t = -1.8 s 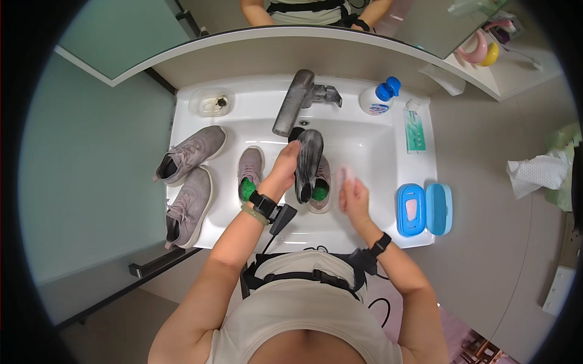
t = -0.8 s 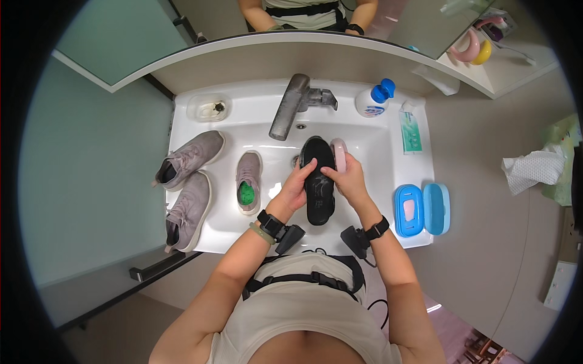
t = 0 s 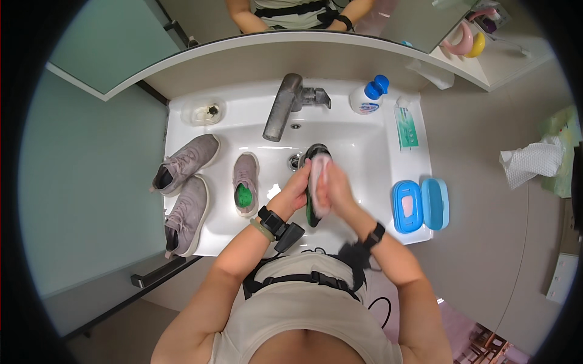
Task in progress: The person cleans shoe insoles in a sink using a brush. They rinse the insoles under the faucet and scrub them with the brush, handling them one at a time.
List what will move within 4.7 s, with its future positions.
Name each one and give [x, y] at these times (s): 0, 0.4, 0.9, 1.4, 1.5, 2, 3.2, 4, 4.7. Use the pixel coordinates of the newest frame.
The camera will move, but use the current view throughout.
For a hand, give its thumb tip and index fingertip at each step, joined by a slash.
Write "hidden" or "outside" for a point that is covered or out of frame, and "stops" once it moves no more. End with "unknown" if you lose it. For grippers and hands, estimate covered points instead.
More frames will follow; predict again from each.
pink scrubbing brush: [319, 184] [333, 163] [321, 181] [336, 168] [346, 162] [328, 182] [322, 184] [339, 158] [344, 156]
black insole with green underside: [312, 184] [319, 189] [319, 152] [319, 186] [323, 184] [315, 181] [329, 155] [324, 173] [326, 172]
left hand: [307, 157]/[327, 164] [313, 161]/[329, 168] [315, 148]/[322, 147] [320, 159]/[330, 161] [323, 159]/[331, 160] [322, 160]/[319, 143] [313, 161]/[320, 157] [314, 166]/[323, 165] [317, 165]/[329, 166]
right hand: [332, 156]/[326, 169] [347, 143]/[337, 155] [341, 153]/[330, 166] [360, 145]/[346, 160] [367, 143]/[351, 157] [358, 147]/[342, 163] [352, 150]/[337, 166] [364, 140]/[351, 153] [368, 144]/[352, 155]

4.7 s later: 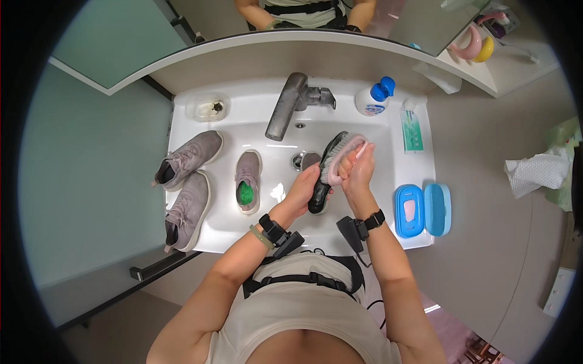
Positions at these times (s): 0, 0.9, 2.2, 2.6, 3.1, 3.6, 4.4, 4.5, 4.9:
pink scrubbing brush: [343, 157] [336, 157] [359, 149] [355, 157] [340, 155] [331, 164] [292, 196] [299, 174] [283, 166]
black insole with green underside: hidden hidden [301, 169] [313, 175] [316, 183] [315, 185] [293, 164] [289, 185] [276, 198]
black insole with green underside: [325, 173] [319, 175] [323, 162] [337, 177] hidden hidden hidden hidden hidden
left hand: [316, 166]/[328, 167] [315, 169]/[324, 171] [296, 163]/[310, 166] [306, 164]/[313, 166] [316, 179]/[309, 155] [307, 164]/[319, 163] [283, 158]/[297, 158] [281, 163]/[296, 162] [266, 170]/[268, 156]
right hand: [368, 146]/[351, 156] [365, 138]/[349, 152] [345, 146]/[344, 148] [345, 152]/[345, 148] [337, 147]/[334, 149] [349, 138]/[340, 151] [305, 156]/[300, 176] [309, 144]/[304, 164] [294, 137]/[286, 158]

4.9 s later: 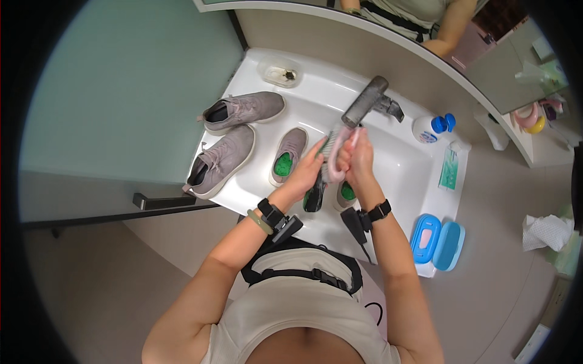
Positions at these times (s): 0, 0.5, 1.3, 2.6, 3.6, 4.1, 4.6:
pink scrubbing brush: [338, 153] [322, 171] [365, 145] [348, 152] [326, 163] [339, 135] [345, 146]
black insole with green underside: [318, 180] [325, 145] [323, 154] [335, 175] [328, 133] [325, 170] [327, 170]
left hand: [321, 151]/[325, 139] [313, 144]/[317, 140] [325, 142]/[325, 129] [332, 149]/[347, 159] [319, 136]/[335, 142] [320, 150]/[329, 154] [327, 147]/[336, 153]
right hand: [358, 131]/[345, 147] [346, 140]/[334, 156] [374, 108]/[370, 123] [358, 124]/[348, 132] [344, 134]/[337, 148] [349, 117]/[341, 129] [362, 120]/[355, 130]

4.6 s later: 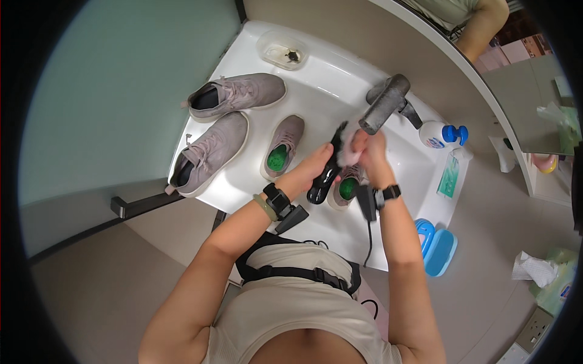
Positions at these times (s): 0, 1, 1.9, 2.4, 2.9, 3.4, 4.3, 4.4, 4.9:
pink scrubbing brush: [350, 143] [340, 153] [360, 151] [356, 152] [362, 162] [371, 158] [322, 166] [345, 149] [329, 169]
black insole with green underside: [328, 167] [336, 140] [334, 163] [342, 170] [343, 182] [377, 206] [389, 174] stops
black insole with green underside: hidden hidden hidden hidden [340, 172] [342, 165] [323, 133] [329, 174] [325, 142]
left hand: [331, 142]/[339, 149] [315, 161]/[336, 137] [332, 135]/[337, 121] [328, 138]/[333, 134] [346, 138]/[344, 144] [346, 142]/[344, 123] [317, 128]/[336, 136] [330, 139]/[343, 151] [333, 133]/[339, 142]
right hand: [372, 117]/[363, 126] [336, 135]/[335, 140] [363, 132]/[356, 139] [385, 132]/[369, 138] [347, 156]/[353, 155] [358, 153]/[368, 152] [341, 132]/[335, 135] [358, 126]/[352, 133] [347, 140]/[341, 146]

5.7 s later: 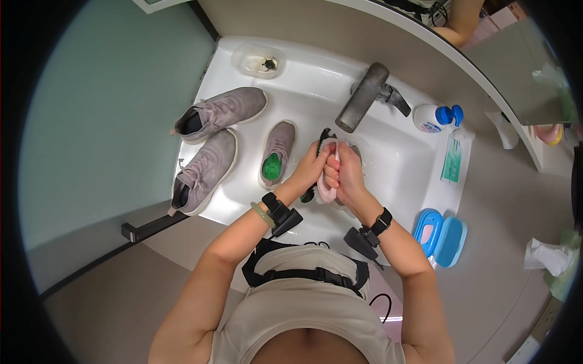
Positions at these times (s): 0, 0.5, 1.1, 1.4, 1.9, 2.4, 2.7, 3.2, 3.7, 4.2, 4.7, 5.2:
pink scrubbing brush: [326, 170] [341, 146] [319, 165] [324, 164] [341, 148] [339, 144] [343, 145] [336, 142] [346, 167] [328, 147] [340, 140] [343, 144]
black insole with green underside: [318, 164] [320, 169] [313, 160] [317, 159] [326, 173] [325, 168] [328, 172] [329, 161] [302, 130] [317, 137] [328, 164] [319, 156]
left hand: [328, 148]/[325, 138] [328, 153]/[330, 144] [308, 125]/[332, 134] [320, 124]/[340, 133] [321, 129]/[341, 138] [318, 122]/[340, 132] [326, 132]/[345, 139] [321, 126]/[338, 135] [280, 102]/[308, 109] [305, 124]/[307, 126] [318, 135]/[342, 140] [309, 133]/[326, 141]
right hand: [347, 134]/[337, 142] [358, 119]/[351, 129] [335, 136]/[327, 146] [340, 136]/[331, 147] [354, 114]/[345, 125] [355, 114]/[345, 124] [357, 114]/[349, 122] [354, 115]/[342, 126] [343, 153]/[339, 160] [319, 156]/[325, 140] [361, 111]/[354, 122] [356, 116]/[351, 125]

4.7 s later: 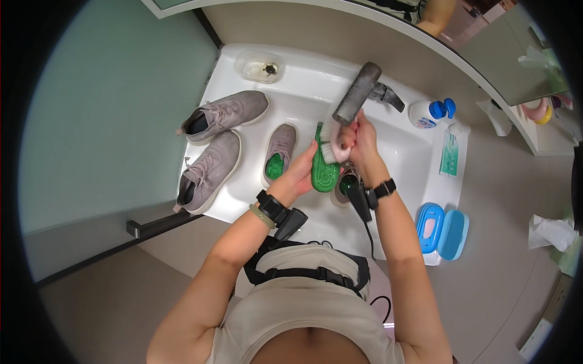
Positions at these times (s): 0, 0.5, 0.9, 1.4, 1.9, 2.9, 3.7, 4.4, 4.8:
pink scrubbing brush: [334, 139] [338, 143] [344, 148] [331, 158] [329, 151] [320, 148] [380, 175] [401, 162] [373, 156]
black insole with green underside: [357, 167] [357, 167] [357, 167] [357, 167] [357, 167] [357, 167] [371, 172] [395, 163] [368, 162]
black insole with green underside: [324, 162] [314, 155] [319, 161] [304, 160] [314, 158] [312, 135] [342, 185] [346, 184] [340, 191]
left hand: [313, 135]/[336, 139] [305, 135]/[322, 141] [314, 141]/[327, 140] [310, 156]/[318, 131] [314, 154]/[322, 127] [297, 110]/[320, 119] [336, 185]/[336, 171] [342, 182]/[347, 168] [342, 155]/[347, 150]
right hand: [353, 111]/[347, 121] [349, 115]/[344, 123] [355, 118]/[350, 126] [339, 125]/[335, 132] [345, 122]/[341, 130] [333, 138]/[326, 146] [366, 170]/[372, 163] [388, 168]/[400, 158] [359, 160]/[369, 150]

